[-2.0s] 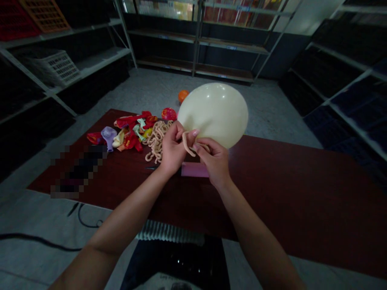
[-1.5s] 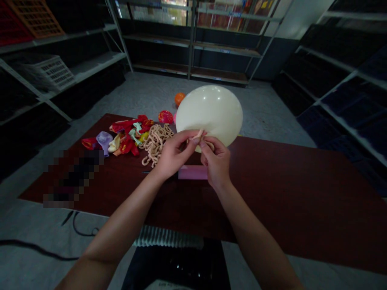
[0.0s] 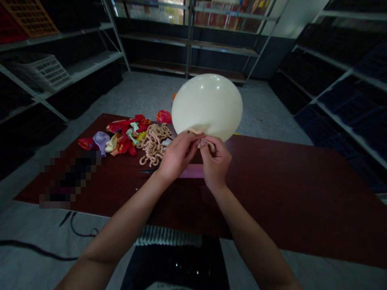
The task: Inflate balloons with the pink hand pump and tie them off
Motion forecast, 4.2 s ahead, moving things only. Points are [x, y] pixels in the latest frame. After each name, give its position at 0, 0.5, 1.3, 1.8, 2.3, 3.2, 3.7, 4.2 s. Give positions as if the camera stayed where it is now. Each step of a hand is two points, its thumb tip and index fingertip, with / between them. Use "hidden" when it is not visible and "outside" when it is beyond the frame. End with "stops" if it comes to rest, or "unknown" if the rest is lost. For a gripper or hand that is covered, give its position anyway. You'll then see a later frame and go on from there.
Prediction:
cream balloon: [207, 106] [201, 109] [199, 110] [203, 112] [208, 115] [199, 111] [201, 107] [202, 97]
beige elastic band: [197, 133] [199, 139] [197, 138] [195, 139] [191, 140] [196, 130] [194, 132] [198, 139]
left hand: [198, 142]/[205, 138] [197, 142]/[203, 140] [193, 139]/[195, 140] [190, 141]/[192, 144] [189, 136]/[189, 141] [198, 144]/[202, 138] [196, 138]/[191, 141] [200, 149]/[194, 150]
right hand: [202, 141]/[200, 141] [202, 143]/[199, 141] [200, 144]/[196, 141] [197, 146]/[192, 143] [192, 146]/[189, 141] [202, 137]/[198, 137] [200, 139]/[200, 144] [204, 139]/[205, 145]

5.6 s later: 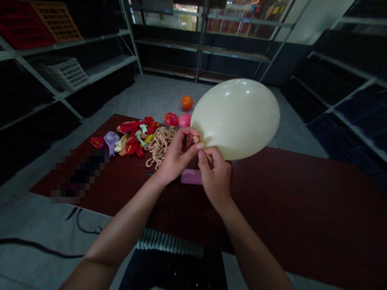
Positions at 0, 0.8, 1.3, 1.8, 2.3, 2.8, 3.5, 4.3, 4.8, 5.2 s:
cream balloon: [235, 119] [227, 117] [228, 121] [219, 119] [214, 119] [216, 103] [306, 11] [292, 154] stops
pink hand pump: [191, 177] [191, 177] [191, 177] [191, 177] [191, 177] [191, 177] [191, 177] [191, 176] [204, 172] [204, 165]
beige elastic band: [197, 141] [189, 142] [197, 143] [191, 143] [187, 142] [202, 133] hidden hidden hidden hidden
left hand: [201, 141]/[198, 138] [184, 124]/[184, 134] [200, 137]/[200, 134] [187, 127]/[186, 136] [181, 123]/[180, 134] [201, 133]/[200, 133] [220, 111]/[222, 99] [160, 140]/[163, 136] [154, 135]/[159, 134] [146, 138]/[146, 130]
right hand: [200, 152]/[200, 160] [195, 155]/[195, 164] [202, 151]/[200, 156] [198, 153]/[197, 160] [196, 153]/[194, 159] [207, 150]/[207, 141] [201, 154]/[199, 150] [199, 185]/[198, 173] [206, 177]/[206, 173] [206, 160]/[203, 156]

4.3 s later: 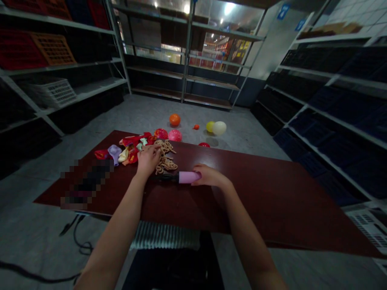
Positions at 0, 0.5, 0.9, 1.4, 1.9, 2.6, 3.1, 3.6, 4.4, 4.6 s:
pink hand pump: [186, 177] [197, 172] [196, 165] [192, 168] [198, 164] [206, 158] [207, 159] [193, 171] stops
red balloon with gold print: hidden hidden hidden hidden [162, 148] [192, 160] [185, 157] [147, 138] [155, 144] [156, 143]
left hand: [159, 151]/[160, 147] [154, 146]/[157, 146] [146, 150]/[146, 143] [151, 147]/[149, 146] [159, 145]/[159, 149] [185, 160]/[187, 170] [183, 154]/[184, 156] [152, 133]/[155, 135] [164, 136]/[166, 138] [166, 137]/[167, 139]
right hand: [192, 186]/[191, 176] [198, 177]/[197, 175] [197, 163]/[194, 161] [195, 165]/[190, 170] [199, 164]/[190, 163] [204, 159]/[200, 156] [205, 158]/[198, 155] [193, 172]/[186, 173] stops

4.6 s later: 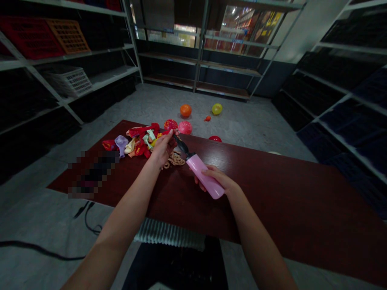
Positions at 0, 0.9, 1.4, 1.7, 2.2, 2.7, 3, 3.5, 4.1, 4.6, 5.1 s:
pink hand pump: [201, 172] [203, 171] [203, 170] [199, 174] [188, 165] [189, 161] [187, 158] [200, 153] [198, 153] [183, 162] [196, 155]
red balloon with gold print: [162, 135] [170, 135] [174, 134] [171, 139] [155, 144] [123, 136] [82, 116] [129, 83] [157, 116] [67, 121] [89, 82]
left hand: [173, 129]/[175, 131] [181, 132]/[182, 135] [184, 132]/[187, 135] [175, 126]/[183, 134] [163, 131]/[166, 144] [136, 127]/[143, 139] [101, 106]/[119, 123] [151, 87]/[159, 109] [168, 113]/[178, 133] [90, 107]/[113, 128] [129, 90]/[143, 110]
right hand: [200, 172]/[196, 172] [202, 170]/[197, 170] [203, 169]/[195, 169] [197, 174]/[194, 175] [189, 178]/[189, 164] [194, 171]/[194, 156] [190, 168]/[192, 154] [197, 161]/[204, 150] [198, 162]/[203, 152] [188, 169]/[192, 158] [196, 164]/[202, 153]

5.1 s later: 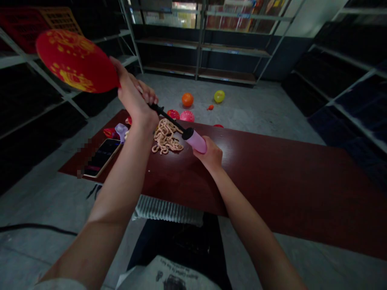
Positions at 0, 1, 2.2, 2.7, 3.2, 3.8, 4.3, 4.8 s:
pink hand pump: [193, 139] [184, 145] [193, 140] [184, 146] [196, 138] [204, 135] [188, 142] [190, 142]
red balloon with gold print: [77, 62] [93, 110] [143, 102] [82, 110] [76, 84] [153, 90] [98, 104] [22, 50]
left hand: [119, 71]/[135, 91] [116, 100]/[127, 118] [163, 107]/[170, 118] [108, 104]/[120, 116] [107, 76]/[125, 95] [170, 96]/[182, 110] [127, 101]/[135, 114] [88, 58]/[110, 89]
right hand: [195, 149]/[200, 138] [191, 153]/[194, 144] [196, 149]/[201, 140] [191, 153]/[195, 144] [204, 147]/[208, 137] [205, 145]/[212, 136] [194, 151]/[199, 141] [193, 151]/[199, 140]

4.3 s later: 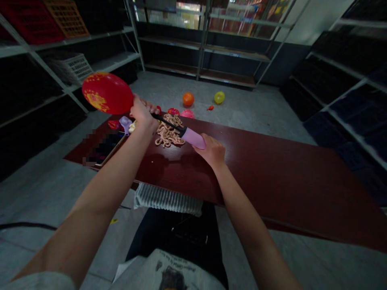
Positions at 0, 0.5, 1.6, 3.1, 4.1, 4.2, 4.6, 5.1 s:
pink hand pump: [190, 136] [193, 134] [187, 139] [190, 137] [198, 132] [201, 130] [200, 131] [187, 138]
red balloon with gold print: [108, 93] [51, 36] [111, 101] [131, 100] [84, 21] [116, 21] [156, 81] [110, 98]
left hand: [134, 93]/[141, 105] [105, 48]/[124, 78] [138, 99]/[146, 112] [158, 101]/[162, 113] [135, 31]/[155, 68] [160, 36]/[172, 71] [179, 87]/[187, 104] [132, 97]/[145, 110]

